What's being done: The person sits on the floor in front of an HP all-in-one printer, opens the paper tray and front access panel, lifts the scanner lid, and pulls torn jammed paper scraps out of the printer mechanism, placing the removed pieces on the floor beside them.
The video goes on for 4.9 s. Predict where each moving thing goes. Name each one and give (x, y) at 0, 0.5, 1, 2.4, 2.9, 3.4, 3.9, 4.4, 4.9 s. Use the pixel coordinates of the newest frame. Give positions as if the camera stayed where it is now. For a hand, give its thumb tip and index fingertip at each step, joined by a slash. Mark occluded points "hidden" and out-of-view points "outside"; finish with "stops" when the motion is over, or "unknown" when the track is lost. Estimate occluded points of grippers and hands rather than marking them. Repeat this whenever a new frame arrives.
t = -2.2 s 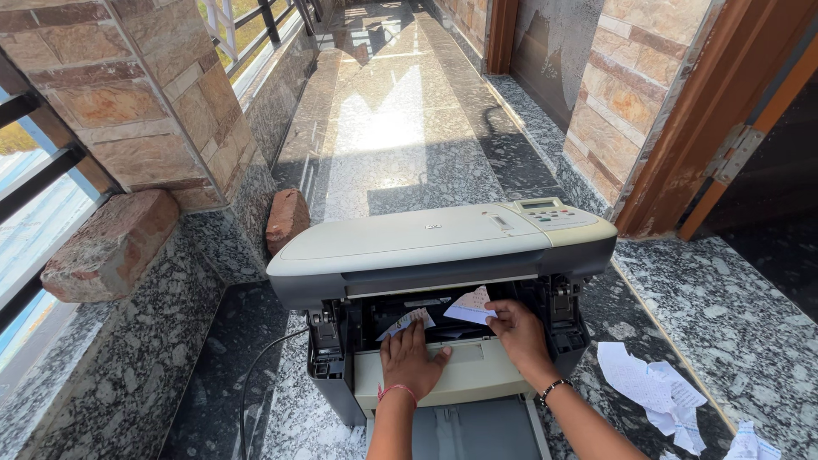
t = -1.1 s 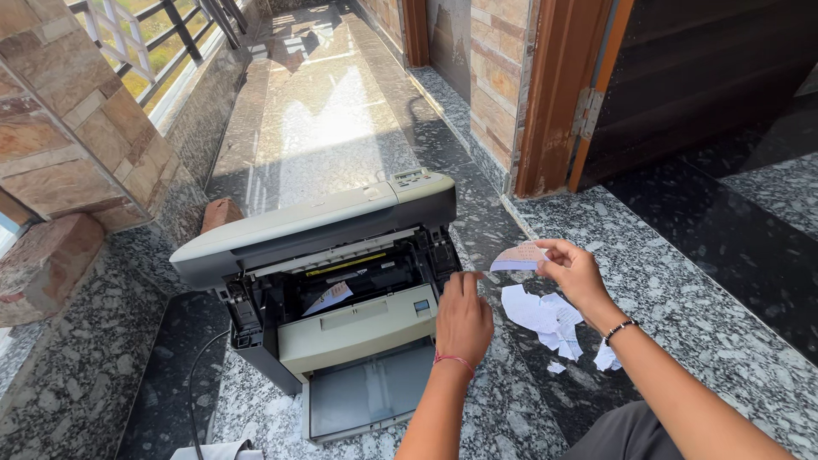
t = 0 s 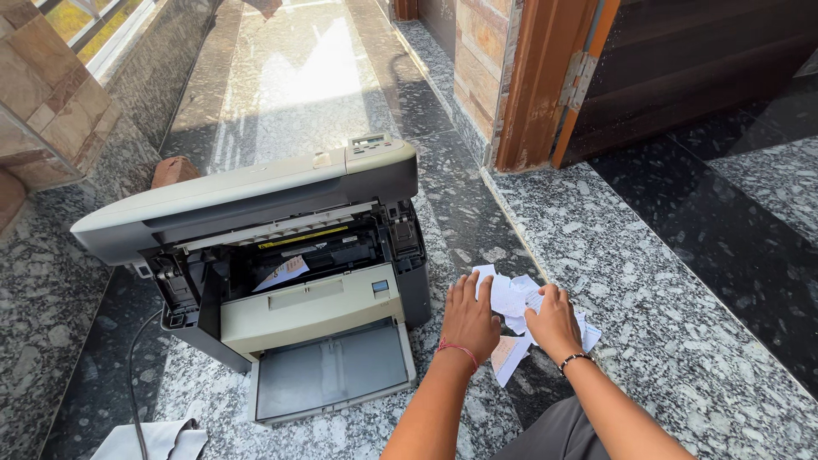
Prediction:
triangular torn paper scrap with orange print: (282, 272) (282, 272) (282, 272) (309, 259) (325, 258) (379, 273) (449, 254) (500, 282) (478, 334)
left hand: (494, 319)/(486, 276) (417, 298)/(420, 269) (294, 299)/(278, 265) (301, 293)/(261, 261) (300, 295)/(265, 265) (349, 325)/(319, 280) (424, 322)/(415, 287) (490, 330)/(487, 293) (513, 325)/(509, 284)
right hand: (528, 310)/(544, 291) (441, 283)/(438, 268) (300, 296)/(296, 273) (306, 258)/(316, 260) (318, 260)/(323, 262) (378, 278)/(384, 278) (474, 268)/(480, 265) (534, 284)/(537, 288) (530, 306)/(548, 300)

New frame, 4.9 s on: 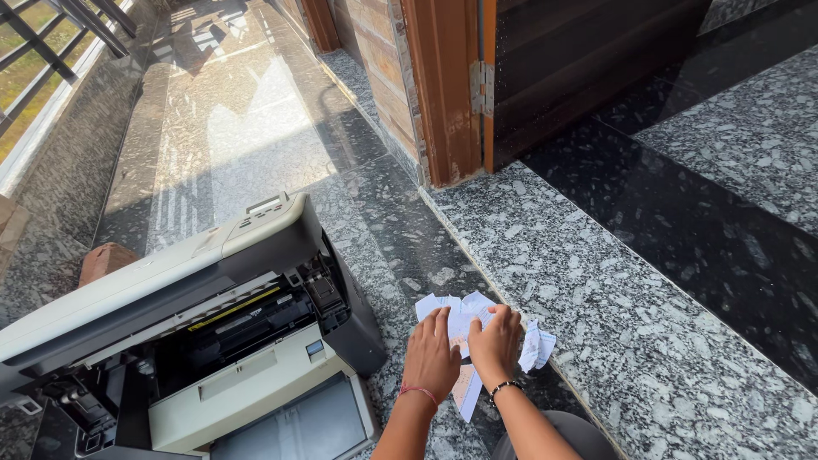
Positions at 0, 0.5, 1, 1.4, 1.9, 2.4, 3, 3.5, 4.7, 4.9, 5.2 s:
wide torn paper scrap with red markings: hidden hidden hidden hidden hidden hidden hidden hidden (237, 291) (263, 295) (315, 274)
left hand: (456, 350)/(445, 308) (406, 347)/(405, 318) (198, 341)/(177, 315) (184, 332)/(156, 303) (219, 328)/(180, 301) (208, 323)/(183, 299) (198, 335)/(188, 295) (217, 314)/(202, 288) (210, 330)/(203, 315) (199, 327)/(200, 306) (237, 314)/(226, 287)
right hand: (476, 322)/(494, 312) (459, 321)/(469, 305) (310, 304)/(308, 286) (214, 323)/(215, 286) (216, 320)/(226, 275) (221, 303)/(233, 282) (233, 298)/(236, 277) (238, 296)/(231, 276) (252, 290)/(259, 285) (281, 288)/(283, 286) (336, 261)/(329, 269)

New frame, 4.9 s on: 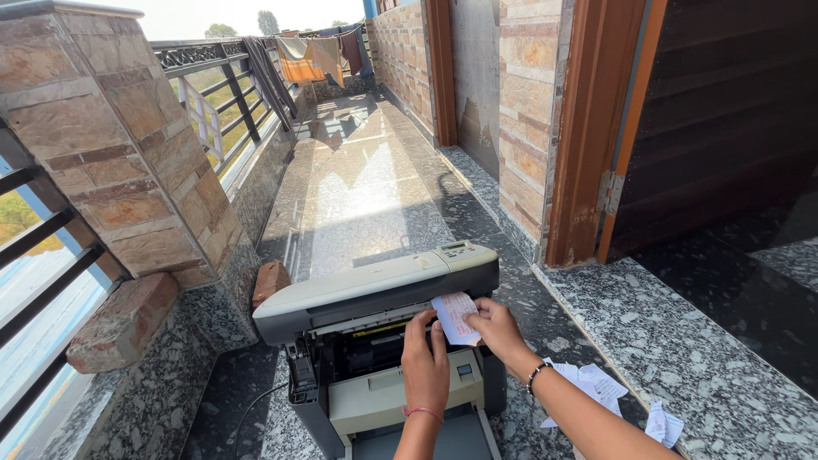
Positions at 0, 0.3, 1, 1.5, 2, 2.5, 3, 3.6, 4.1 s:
wide torn paper scrap with red markings: (456, 318) (502, 310) (585, 354) (589, 380) (649, 417) stops
left hand: (436, 326)/(433, 312) (467, 322)/(461, 301) (571, 365)/(568, 329) (574, 398)/(570, 351) (568, 397)/(569, 353) (555, 393)/(574, 354) (525, 383)/(541, 340) (443, 359)/(451, 316) (355, 401)/(356, 365)
right hand: (467, 317)/(465, 316) (516, 305)/(507, 310) (593, 356)/(590, 353) (591, 387)/(598, 375) (597, 391)/(619, 358) (575, 389)/(591, 350) (537, 378)/(545, 336) (455, 357)/(454, 312) (423, 372)/(417, 352)

